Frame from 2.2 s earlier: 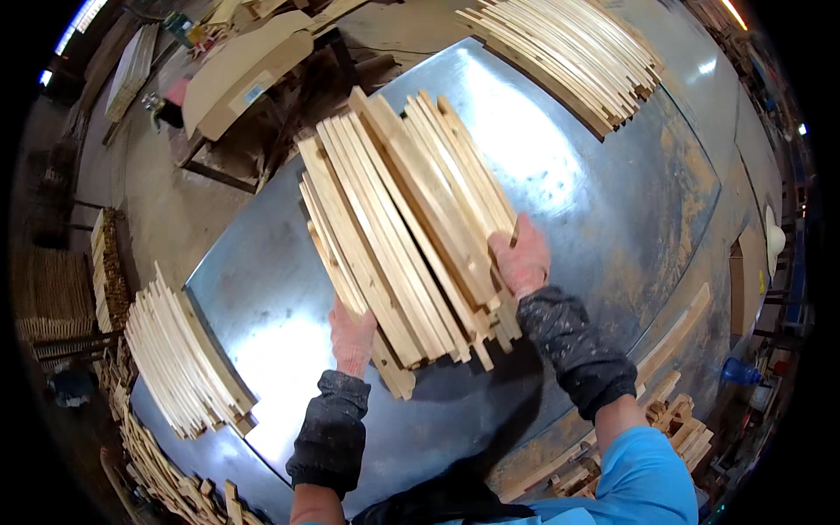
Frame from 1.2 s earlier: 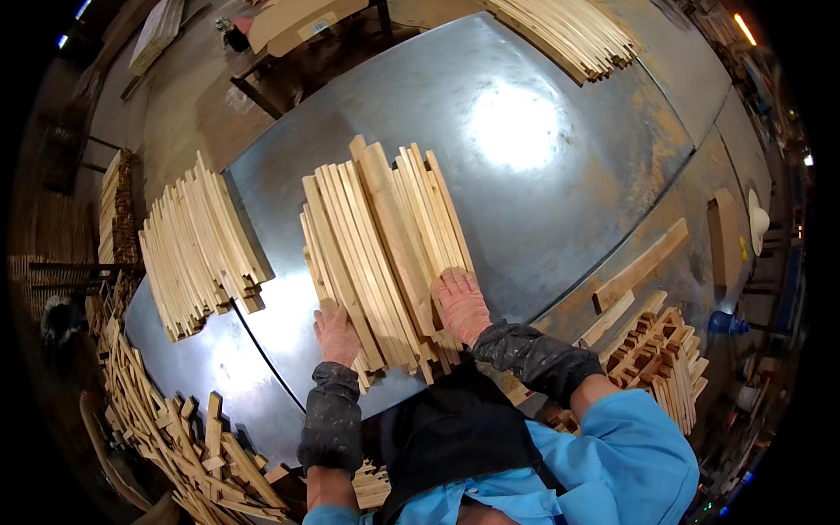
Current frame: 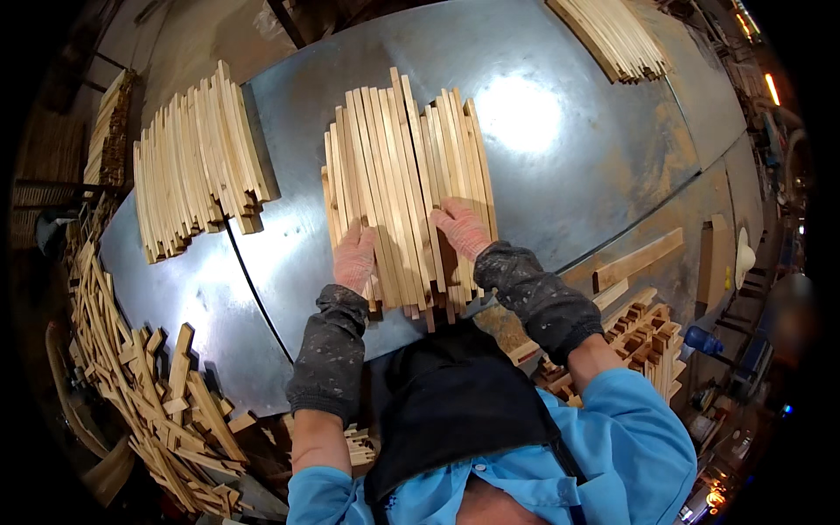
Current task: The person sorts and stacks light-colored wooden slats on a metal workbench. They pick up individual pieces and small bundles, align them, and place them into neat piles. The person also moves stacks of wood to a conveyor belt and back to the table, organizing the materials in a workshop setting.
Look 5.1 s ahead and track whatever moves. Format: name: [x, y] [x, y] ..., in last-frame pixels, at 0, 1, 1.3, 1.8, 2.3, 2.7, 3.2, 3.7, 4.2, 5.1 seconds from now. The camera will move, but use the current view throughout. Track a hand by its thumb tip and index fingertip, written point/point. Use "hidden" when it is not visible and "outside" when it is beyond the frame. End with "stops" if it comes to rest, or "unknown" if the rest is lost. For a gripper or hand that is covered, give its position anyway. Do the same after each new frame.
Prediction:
large bundle of wooden slats: [409, 197] [338, 317] [338, 317] [338, 317] [338, 317] [338, 317] [338, 317] [338, 317] [365, 304] [365, 272]
small bundle of wooden slats: [398, 190] [243, 433] [295, 507] [343, 524] outside [335, 517] hidden hidden hidden hidden
left hand: [374, 235]/[363, 221] [277, 458]/[256, 443] [317, 511]/[309, 510] [356, 520]/outside [352, 517]/outside [342, 513]/[342, 519] [288, 483]/[284, 479] [319, 405]/[314, 386] [378, 380]/[374, 357] [382, 379]/[379, 359]
right hand: [433, 214]/[444, 201] [283, 436]/[262, 414] [313, 504]/[296, 492] [361, 523]/[341, 516] [353, 523]/[344, 512] [314, 469]/[307, 452] [335, 415]/[336, 394] [446, 306]/[477, 288] [433, 317]/[442, 296] [425, 336]/[446, 312]

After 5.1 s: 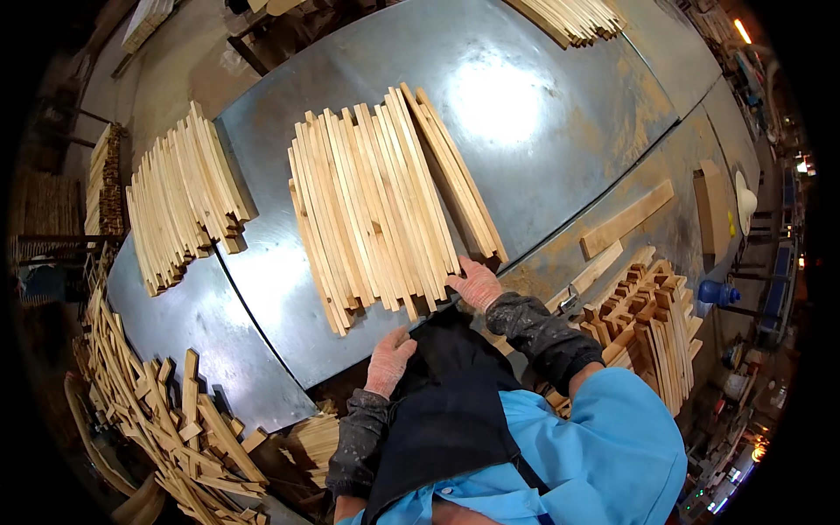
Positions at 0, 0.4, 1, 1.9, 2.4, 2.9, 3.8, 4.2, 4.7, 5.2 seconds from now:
thin wooden slat: [430, 184] [436, 180] [326, 275] [302, 327] [302, 327] [280, 345] [278, 364] [290, 356] [290, 345] [359, 297]
single wooden slat: hidden hidden hidden hidden hidden hidden hidden [351, 216] [352, 218] [364, 298]
left hand: [413, 341]/[404, 328] [417, 340]/[410, 326] [393, 301]/[380, 290] [356, 352]/[345, 340] [357, 358]/[347, 345] [330, 379]/[321, 365] [325, 401]/[316, 388] [335, 398]/[326, 383] [332, 393]/[326, 377] [386, 343]/[389, 335]
right hand: [449, 279]/[463, 256] [462, 268]/[464, 260] [426, 347]/[418, 319] [441, 328]/[439, 308] [438, 333]/[438, 314] [405, 361]/[405, 340] [380, 288]/[363, 262] [376, 273]/[366, 250] [364, 270]/[369, 243] [395, 391]/[398, 354]

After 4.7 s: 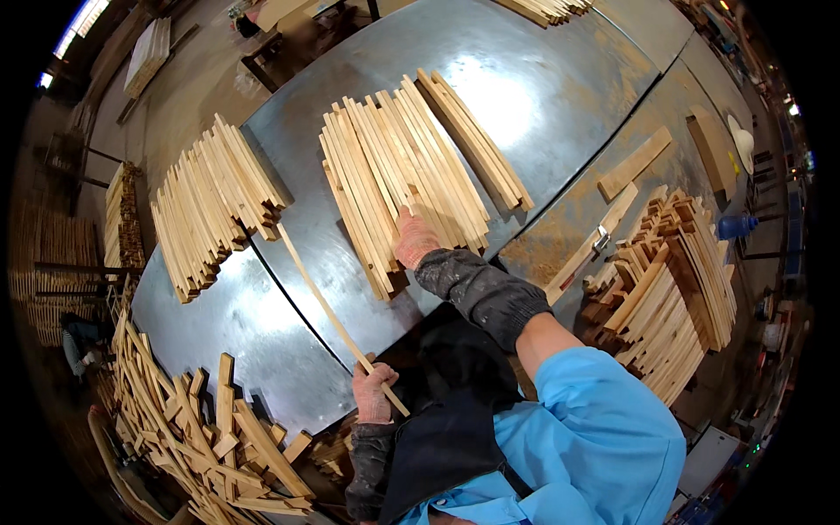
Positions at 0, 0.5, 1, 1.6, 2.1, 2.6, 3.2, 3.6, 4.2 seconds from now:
thin wooden slat: [335, 323] [404, 254] [345, 297] [333, 341] [332, 339] [344, 337] [354, 325] [346, 331] [351, 336]
single wooden slat: [386, 190] [410, 249] [351, 292] [340, 334] [339, 332] [351, 330] [361, 320] [354, 325] [355, 330]
flat wooden slat: hidden hidden hidden hidden [441, 176] [441, 168] [481, 229] [367, 311] [357, 322]
left hand: [384, 368]/[375, 355] [436, 296]/[437, 292] [390, 353]/[378, 334] [369, 370]/[363, 357] [373, 368]/[368, 357] [385, 368]/[378, 358] [393, 358]/[388, 345] [386, 361]/[383, 348] [394, 355]/[399, 349]
right hand: [403, 238]/[404, 213] [454, 340]/[452, 296] [429, 362]/[430, 320] [477, 262]/[492, 247] [473, 253]/[487, 239] [463, 240]/[479, 220] [532, 305]/[540, 283] [444, 374]/[436, 351] [415, 379]/[414, 343]

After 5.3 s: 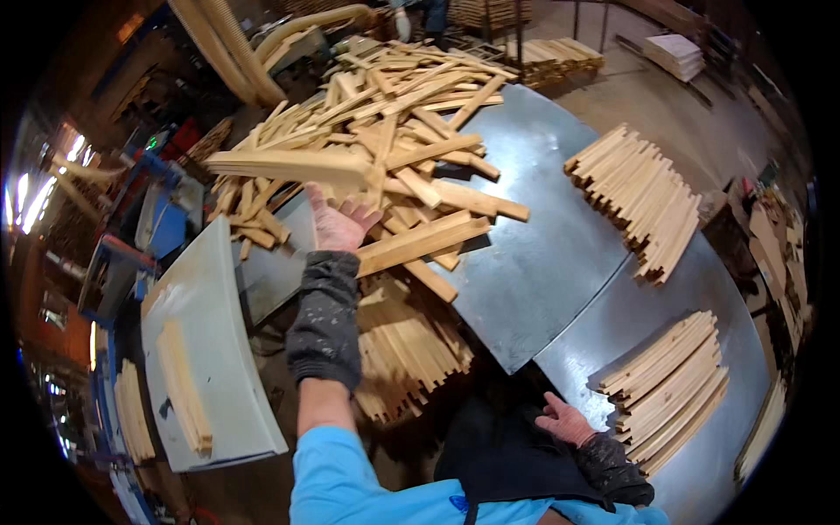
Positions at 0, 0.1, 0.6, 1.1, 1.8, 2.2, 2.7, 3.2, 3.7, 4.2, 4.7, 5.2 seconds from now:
large bundle of wooden slats: [667, 390] [667, 390] [667, 390] [667, 390] [667, 390] [671, 390] [666, 390] [662, 375] [659, 377] [658, 381] [663, 382] [648, 381]
left hand: [313, 196]/[346, 199] [365, 201]/[401, 199] [548, 354]/[546, 359] [575, 373]/[568, 371] [575, 386]/[567, 376] [583, 385]/[575, 354] [587, 387]/[590, 354] [581, 384]/[593, 359] [584, 392]/[592, 364] [621, 341]/[624, 335] [658, 363]/[646, 344] [641, 376]/[627, 353]
right hand: [538, 422]/[550, 395] [534, 425]/[548, 402] [566, 432]/[578, 423] [586, 450]/[595, 444] [590, 455]/[599, 450] [655, 458]/[656, 460] [667, 448]/[667, 453] [656, 424]/[661, 419] [661, 426]/[664, 422] [680, 426]/[678, 433] [681, 408]/[672, 418] [673, 405]/[664, 408]

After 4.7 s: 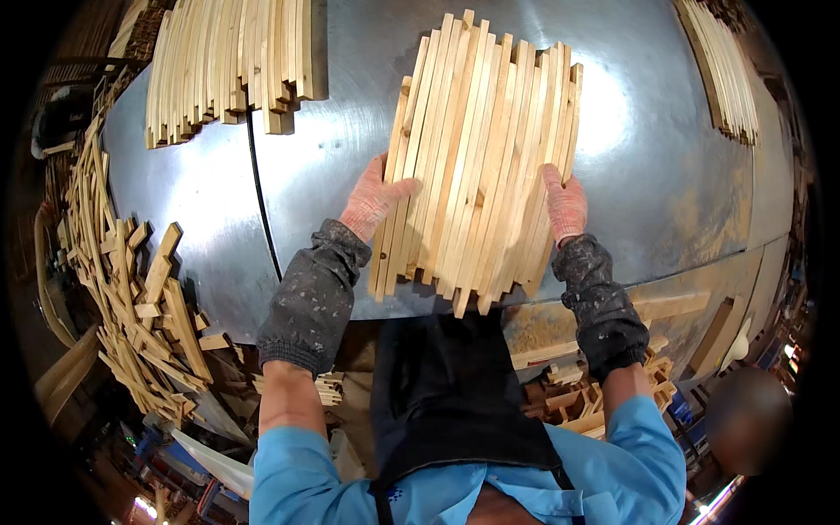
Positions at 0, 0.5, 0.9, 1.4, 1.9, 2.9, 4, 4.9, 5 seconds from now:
large bundle of wooden slats: [478, 164] [425, 227] [271, 430] outside outside [322, 512] stops
left hand: [422, 180]/[396, 157] [366, 289]/[342, 251] [302, 499]/[268, 477] outside outside outside/[330, 524] [324, 522]/[314, 521] stops
right hand: [548, 165]/[553, 173] [515, 199]/[514, 197] [301, 421]/[313, 387] outside/[293, 516] outside [316, 524]/[312, 513] [308, 522]/[291, 517] stops

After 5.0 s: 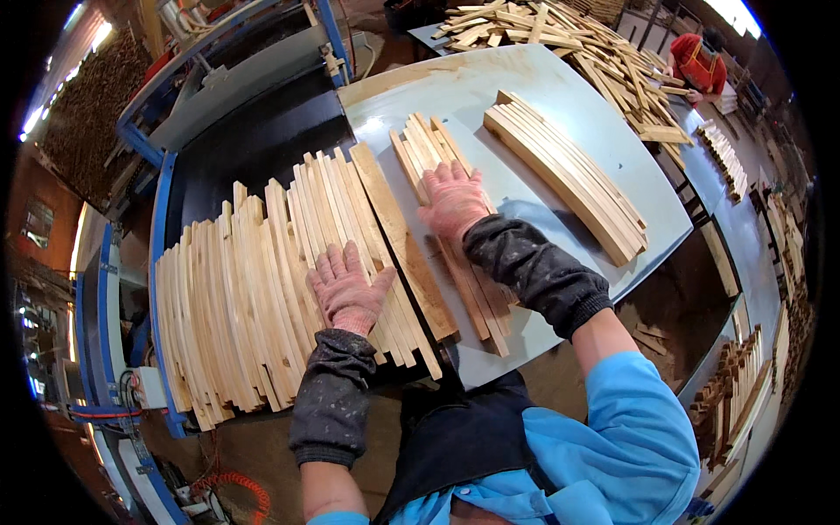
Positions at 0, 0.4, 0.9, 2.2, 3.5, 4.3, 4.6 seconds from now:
large bundle of wooden slats: [352, 260] [352, 249] [345, 268] [299, 140] stops
small bundle of wooden slats: [568, 173] [568, 173] [568, 173] [568, 173] [560, 168] [508, 199] [505, 198]
narrow batch of wooden slats: [453, 230] [455, 211] [445, 214] [459, 222] [459, 222] [452, 234] [451, 238]
left hand: [390, 270]/[346, 242] [388, 266]/[348, 239] [266, 338]/[233, 318] [269, 423]/[281, 412] [420, 326]/[415, 301] [453, 265]/[422, 246] [425, 257]/[425, 245]
right hand: [421, 211]/[428, 174] [399, 247]/[398, 212] [431, 227]/[424, 210] [375, 234]/[397, 202] [599, 184]/[617, 169] [529, 221]/[539, 214] [547, 194]/[544, 198]

